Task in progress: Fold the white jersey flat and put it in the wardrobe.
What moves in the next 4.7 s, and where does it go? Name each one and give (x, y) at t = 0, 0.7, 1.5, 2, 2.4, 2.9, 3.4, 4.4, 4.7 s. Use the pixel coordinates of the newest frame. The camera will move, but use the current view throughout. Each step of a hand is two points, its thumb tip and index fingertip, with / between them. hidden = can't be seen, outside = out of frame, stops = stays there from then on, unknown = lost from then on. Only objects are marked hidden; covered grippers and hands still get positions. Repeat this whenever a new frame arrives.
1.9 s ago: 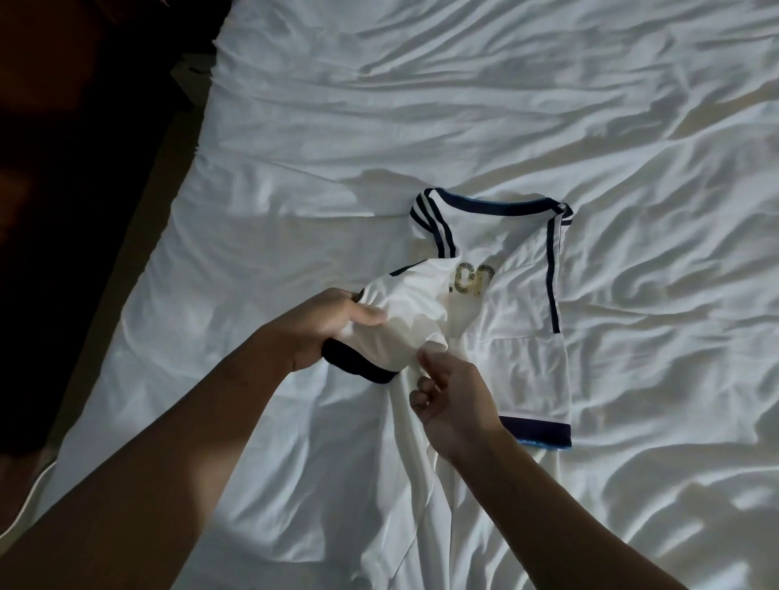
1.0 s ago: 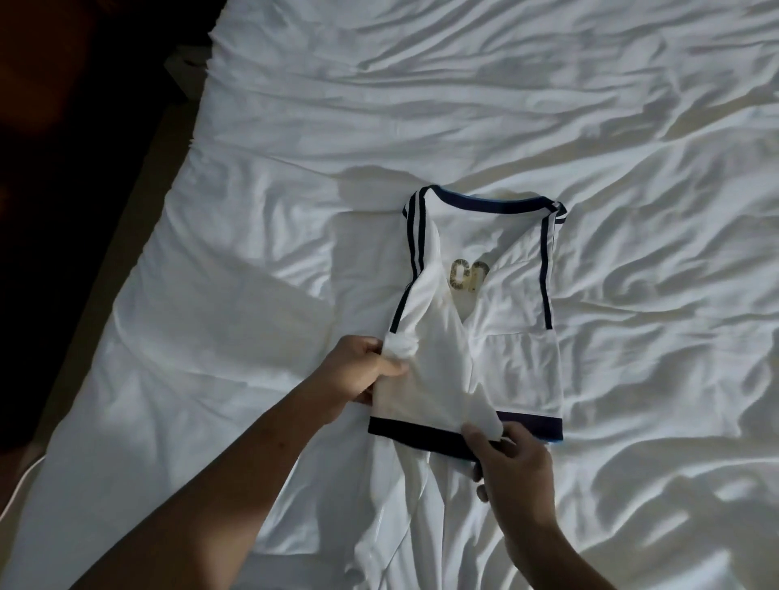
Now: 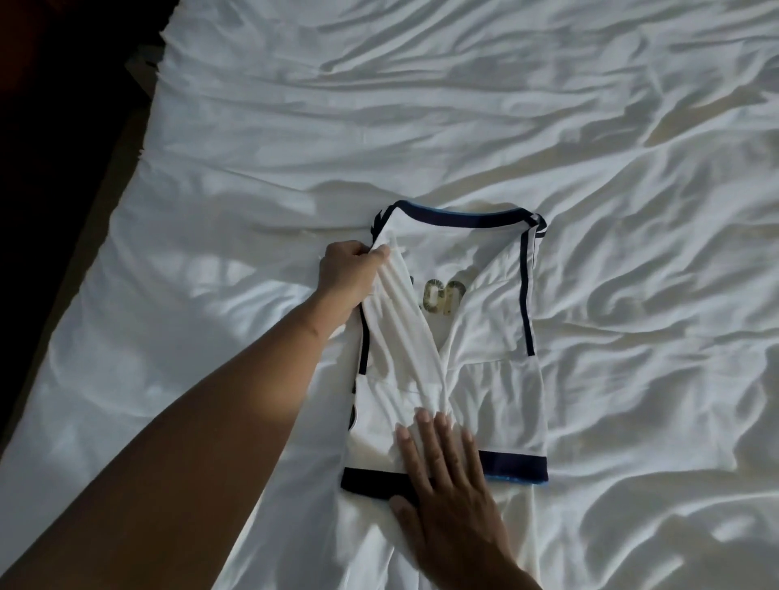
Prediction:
white jersey with navy trim: (448, 401) (444, 411) (447, 418) (447, 418) (442, 429) (442, 430) (449, 404) (448, 345) (447, 333)
left hand: (384, 249)/(362, 268) (386, 211)/(373, 231) (412, 419)/(395, 370) outside outside outside (377, 485)/(378, 479) (387, 257)/(381, 201) (389, 207)/(369, 193)
right hand: (396, 490)/(409, 428) (520, 228)/(521, 242) (449, 448)/(464, 398) outside outside outside (524, 513)/(527, 485) (516, 264)/(534, 231) (528, 229)/(538, 223)

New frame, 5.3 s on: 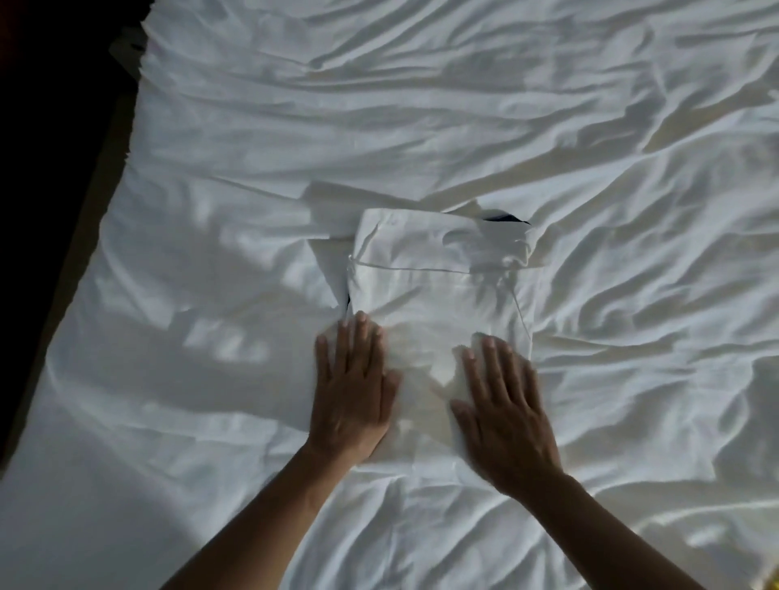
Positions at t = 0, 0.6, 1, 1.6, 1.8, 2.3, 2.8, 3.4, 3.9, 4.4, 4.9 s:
white jersey with navy trim: (436, 341) (436, 341) (443, 338) (408, 341) (312, 328) (252, 331) (239, 344) (253, 386) (242, 383) (242, 386) (244, 391)
left hand: (391, 370)/(376, 328) (527, 325)/(488, 329) (511, 327)/(496, 311) (394, 282)/(389, 283) (284, 273)/(273, 272) (172, 289)/(164, 307) (169, 338)/(174, 363) (192, 280)/(190, 299) (156, 306)/(169, 329) (151, 384)/(157, 416) (163, 424)/(161, 395)
right hand: (461, 400)/(474, 349) (485, 419)/(518, 429) (499, 420)/(509, 427) (396, 421)/(412, 462) (275, 421)/(277, 457) (198, 396)/(182, 397) (297, 360)/(314, 377) (324, 300)/(329, 311) (332, 300)/(343, 312) (295, 396)/(315, 423) (294, 427)/(317, 393)

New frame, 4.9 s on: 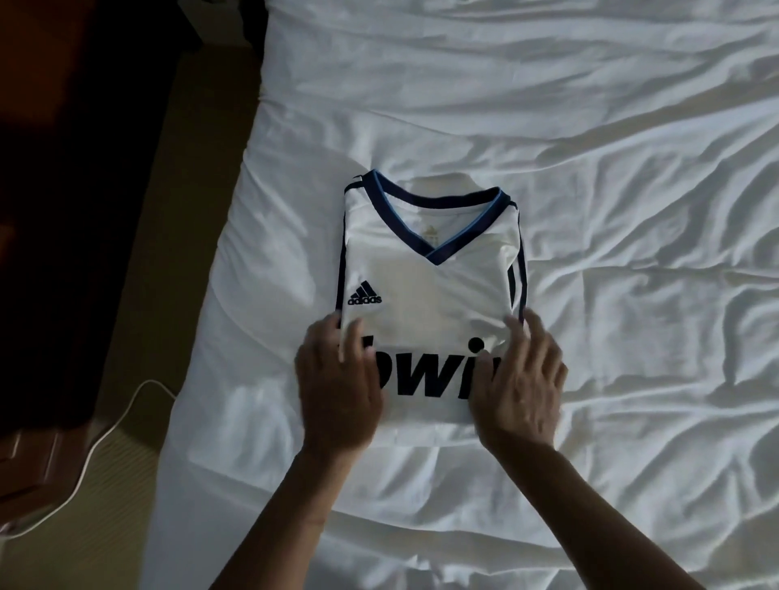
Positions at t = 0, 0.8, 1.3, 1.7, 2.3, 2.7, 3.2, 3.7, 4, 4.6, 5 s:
white jersey with navy trim: (430, 319) (426, 322) (426, 280) hidden hidden hidden hidden hidden hidden hidden outside
left hand: (361, 346)/(351, 321) (382, 230)/(369, 250) (305, 192)/(330, 198) unknown
right hand: (488, 352)/(511, 319) (474, 224)/(489, 253) (527, 161)/(513, 181) unknown

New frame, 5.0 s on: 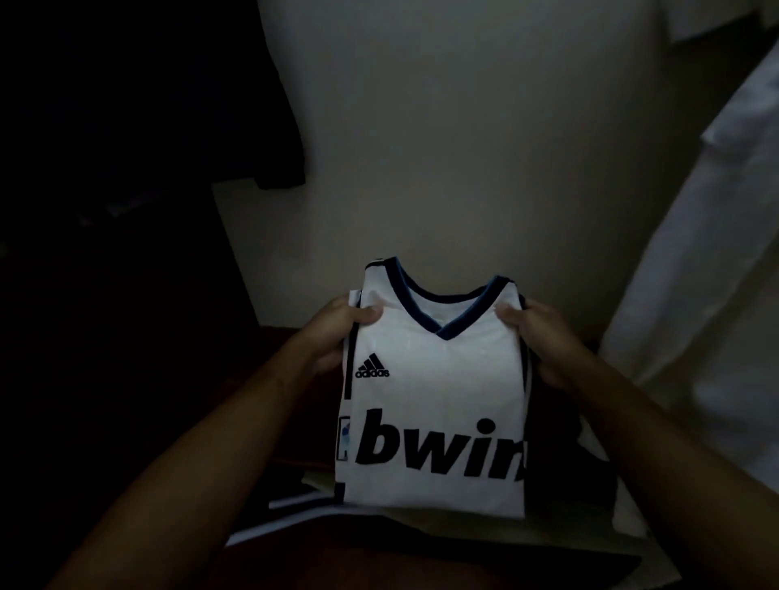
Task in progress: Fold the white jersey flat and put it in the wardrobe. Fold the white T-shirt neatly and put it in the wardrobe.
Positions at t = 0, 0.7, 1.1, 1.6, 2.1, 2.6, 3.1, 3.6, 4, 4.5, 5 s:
white jersey with navy trim: (438, 392) (428, 404) (429, 397) (429, 397) (429, 397) (429, 397) (429, 397) (429, 397) hidden hidden hidden
left hand: (380, 314)/(386, 306) (391, 323)/(384, 332) (412, 358)/(410, 340) (418, 399)/(412, 370) (416, 435)/(410, 397) (410, 427)/(401, 383) (541, 376)/(507, 291) unknown
right hand: (499, 305)/(494, 300) (475, 332)/(485, 338) (439, 365)/(456, 342) (438, 405)/(449, 378) (446, 436)/(458, 402) (471, 441)/(488, 401) outside unknown

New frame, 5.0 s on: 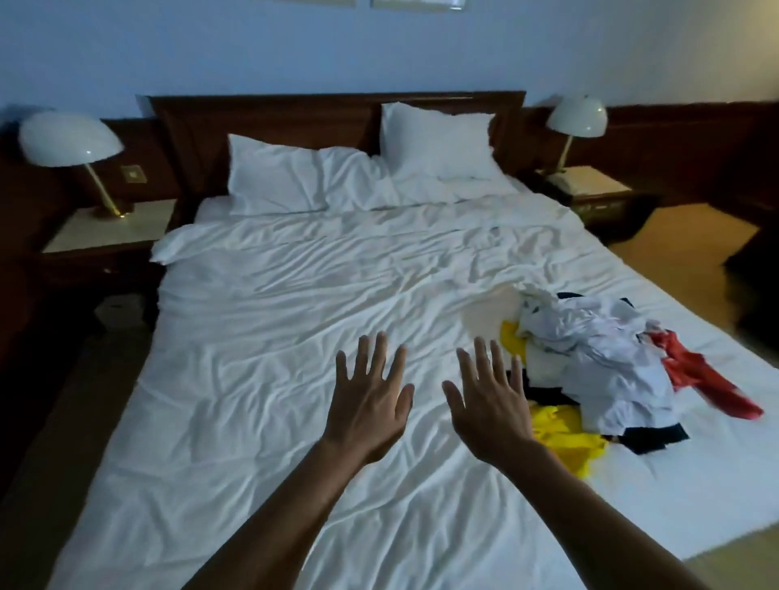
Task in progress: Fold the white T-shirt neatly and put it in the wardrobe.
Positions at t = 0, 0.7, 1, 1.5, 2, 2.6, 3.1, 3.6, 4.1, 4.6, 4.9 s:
plain white T-shirt: (602, 359) (602, 359) (602, 359) (599, 357) (609, 306) (535, 219) (356, 239) (324, 279) (364, 378) (391, 441) (327, 409)
left hand: (408, 389)/(397, 359) (580, 319)/(570, 308) (583, 323)/(575, 308) (569, 322)/(560, 322) (556, 250)/(564, 252) (457, 164)/(436, 160) (263, 110)/(243, 142) (186, 172)/(189, 195) (200, 273)/(206, 289) (207, 264)/(201, 284) (214, 277)/(198, 298)
right hand: (447, 385)/(462, 359) (610, 328)/(617, 317) (617, 323)/(614, 308) (594, 317)/(589, 304) (611, 254)/(599, 253) (567, 108)/(560, 139) (426, 145)/(421, 144) (421, 166)/(432, 197) (473, 223)/(468, 258) (452, 242)/(476, 273) (408, 265)/(409, 274)

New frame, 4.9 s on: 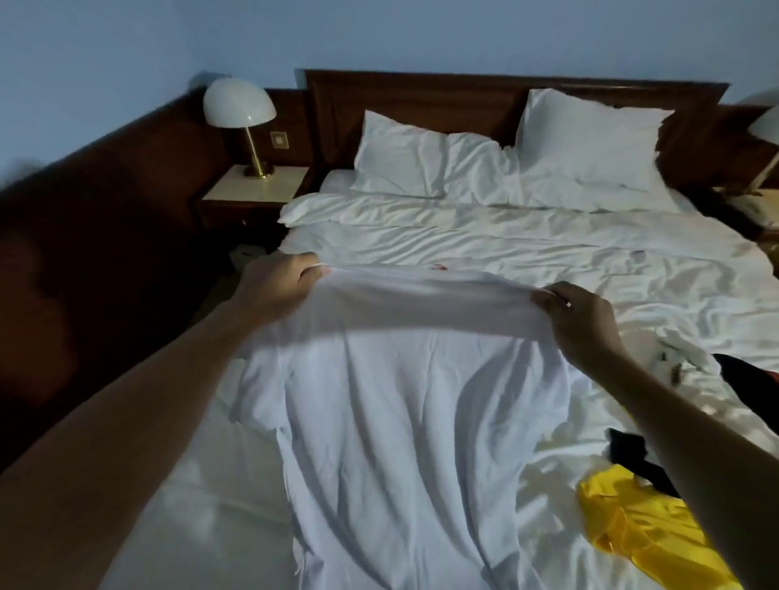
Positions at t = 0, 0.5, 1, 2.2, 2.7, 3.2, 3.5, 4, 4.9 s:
plain white T-shirt: (408, 432) (400, 379) (397, 397) (400, 379) (408, 372) (411, 383) (413, 376) (418, 377) (409, 390)
left hand: (328, 263)/(310, 279) (345, 278)/(339, 285) (354, 300)/(350, 301) (448, 355)/(443, 338) (466, 335)/(467, 317) (474, 324)/(473, 328) (487, 334)/(486, 333) (498, 375)/(489, 358) (494, 395)/(484, 362)
right hand: (538, 293)/(536, 304) (482, 292)/(479, 300) (460, 303)/(456, 303) (505, 352)/(517, 369) (516, 356)/(515, 360) (524, 357)/(520, 364) (531, 346)/(527, 359) (552, 350)/(551, 352) (510, 364)/(518, 349)

